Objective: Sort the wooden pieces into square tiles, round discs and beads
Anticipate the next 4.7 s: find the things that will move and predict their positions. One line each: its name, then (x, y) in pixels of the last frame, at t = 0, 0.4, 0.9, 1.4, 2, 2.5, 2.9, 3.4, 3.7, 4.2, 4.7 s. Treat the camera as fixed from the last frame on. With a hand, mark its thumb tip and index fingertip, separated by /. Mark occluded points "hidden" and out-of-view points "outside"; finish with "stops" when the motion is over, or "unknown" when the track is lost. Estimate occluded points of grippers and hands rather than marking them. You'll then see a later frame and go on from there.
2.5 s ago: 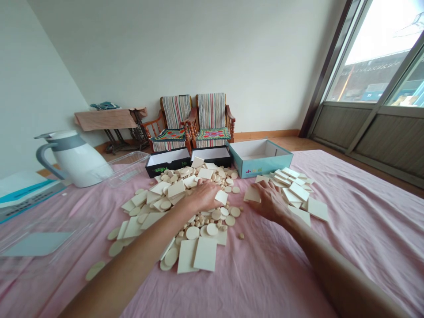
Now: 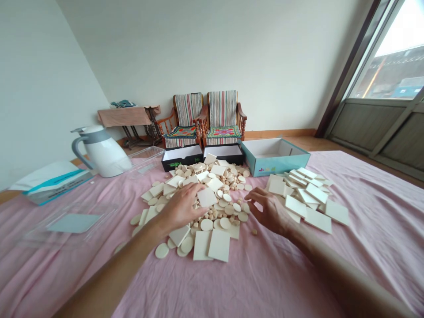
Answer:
square wooden tile: (207, 197) (239, 204) (275, 181) hidden hidden hidden hidden hidden hidden hidden hidden
square wooden tile: (191, 183) (191, 183) (191, 183) (191, 183) (216, 193) (240, 198) (272, 204) (272, 204) (272, 204) hidden hidden
small square wooden tile: hidden hidden hidden hidden hidden hidden (218, 169) (218, 169) (218, 169) (215, 170) (229, 170)
left hand: (208, 209)/(208, 191) (239, 217)/(241, 190) (217, 194)/(214, 178) (194, 189)/(187, 177) (216, 202)/(215, 183) (228, 212)/(227, 196) (219, 199)/(219, 192) (198, 191)/(197, 185) (178, 192)/(178, 188) (176, 195)/(177, 190) (172, 192)/(174, 188)
right hand: (250, 202)/(244, 201) (246, 197)/(242, 192) (280, 182)/(278, 175) (283, 180)/(283, 174) (249, 204)/(243, 187) (249, 207)/(241, 192) (273, 186)/(269, 182) (269, 198)/(259, 192) (286, 178)/(286, 168) (222, 177)/(217, 167) (232, 176)/(231, 165)

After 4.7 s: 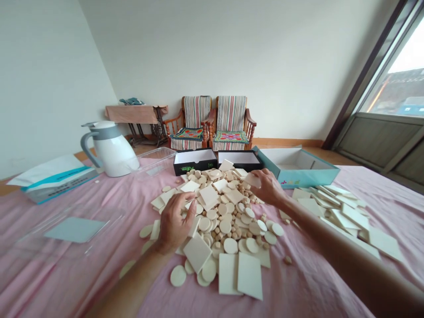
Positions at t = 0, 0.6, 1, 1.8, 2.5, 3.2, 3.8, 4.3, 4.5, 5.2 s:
large square wooden tile: (250, 276) (250, 276) (250, 276) (250, 276) (250, 276) (250, 276) (250, 276) (250, 276) (249, 277) (307, 193)
small square wooden tile: (241, 173) (241, 173) (240, 173) (244, 176) (292, 181) hidden hidden hidden hidden hidden
square wooden tile: (226, 166) (226, 166) (226, 166) (226, 166) (226, 166) (227, 166) (278, 184) hidden hidden hidden
right hand: (253, 186)/(252, 174) (255, 178)/(255, 170) (239, 175)/(245, 170) (255, 179)/(253, 172) (288, 185)/(290, 172) (234, 165)/(232, 160) (283, 178)/(278, 177) (269, 247)/(260, 231) (252, 315)/(242, 274) (300, 197)/(304, 182)

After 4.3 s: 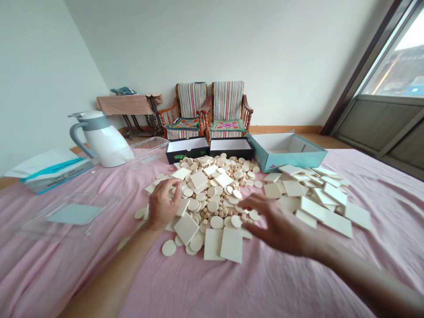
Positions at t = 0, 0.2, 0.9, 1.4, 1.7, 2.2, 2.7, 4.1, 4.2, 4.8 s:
large square wooden tile: (232, 245) (230, 247) (291, 174) hidden hidden hidden hidden hidden hidden hidden
square wooden tile: (245, 232) (245, 232) (245, 232) (245, 232) (249, 220) (300, 177) hidden hidden hidden hidden
small square wooden tile: hidden hidden hidden hidden hidden hidden (231, 201) (255, 184) (274, 179) hidden
right hand: (248, 221)/(241, 209) (229, 275)/(224, 244) (283, 178)/(288, 164) (250, 242)/(245, 224) (258, 226)/(248, 201) (286, 177)/(290, 164) (239, 208)/(236, 209) (255, 191)/(260, 181) (271, 183)/(278, 174) (231, 213)/(233, 201)

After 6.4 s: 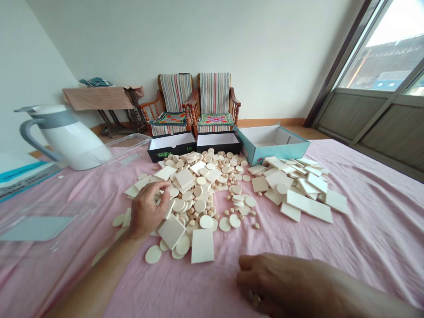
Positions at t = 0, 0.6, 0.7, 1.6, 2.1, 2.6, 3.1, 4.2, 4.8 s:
wooden bead: (255, 299) (240, 201) hidden hidden hidden hidden hidden hidden hidden
small square wooden tile: hidden hidden hidden (222, 183) (220, 184) (221, 186) (273, 171) hidden hidden
square wooden tile: (213, 175) (213, 175) (213, 175) (213, 175) (213, 175) (213, 175) (213, 175) (205, 167) (285, 160)
right hand: (261, 298)/(252, 308) (245, 206)/(239, 201) (239, 200)/(232, 198) (224, 190)/(220, 181) (224, 191)/(220, 180) (224, 191)/(222, 182) (272, 175)/(273, 163) (212, 167)/(209, 167) (290, 155)/(288, 153)

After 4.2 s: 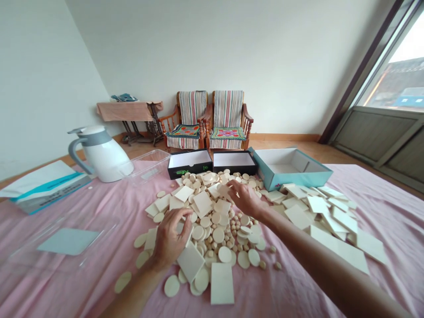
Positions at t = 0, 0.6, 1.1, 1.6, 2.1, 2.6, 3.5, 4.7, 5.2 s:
square wooden tile: (225, 191) (309, 190) hidden hidden hidden hidden hidden hidden hidden
round wooden disc: (298, 236) (298, 236) (298, 236) (298, 236) (289, 229) (289, 231) (251, 213) hidden hidden
small square wooden tile: hidden hidden hidden hidden (218, 190) (218, 190) (218, 190) (299, 193) hidden
right hand: (232, 191)/(228, 190) (315, 186)/(312, 183) (273, 198)/(272, 198) (289, 201)/(286, 200) (298, 238)/(288, 240) (304, 239)/(292, 239) (260, 223)/(253, 222) (301, 190)/(298, 184) (236, 209)/(230, 202)

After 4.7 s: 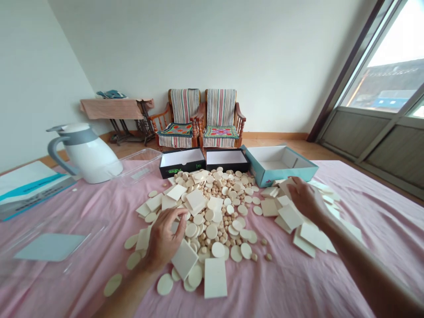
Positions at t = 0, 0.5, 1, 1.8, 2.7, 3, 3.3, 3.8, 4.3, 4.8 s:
square wooden tile: (215, 204) (215, 204) (214, 205) (258, 189) hidden hidden hidden hidden hidden hidden
square wooden tile: (195, 200) (195, 200) (195, 200) (195, 200) (194, 201) (211, 200) (245, 220) (310, 187) hidden hidden
left hand: (184, 217)/(187, 213) (180, 215)/(184, 211) (179, 214)/(183, 211) (181, 214)/(183, 210) (195, 208)/(195, 190) (211, 211)/(210, 188) (248, 237)/(251, 204) (173, 195)/(171, 188) (176, 200)/(174, 190) (175, 204)/(176, 196)
right hand: (289, 185)/(286, 179) (228, 206)/(222, 199) (221, 212)/(216, 200) (265, 186)/(260, 181) (265, 211)/(259, 210) (255, 217)/(250, 216) (249, 220)/(246, 216) (307, 187)/(309, 180) (246, 245)/(236, 236) (223, 310)/(210, 269)

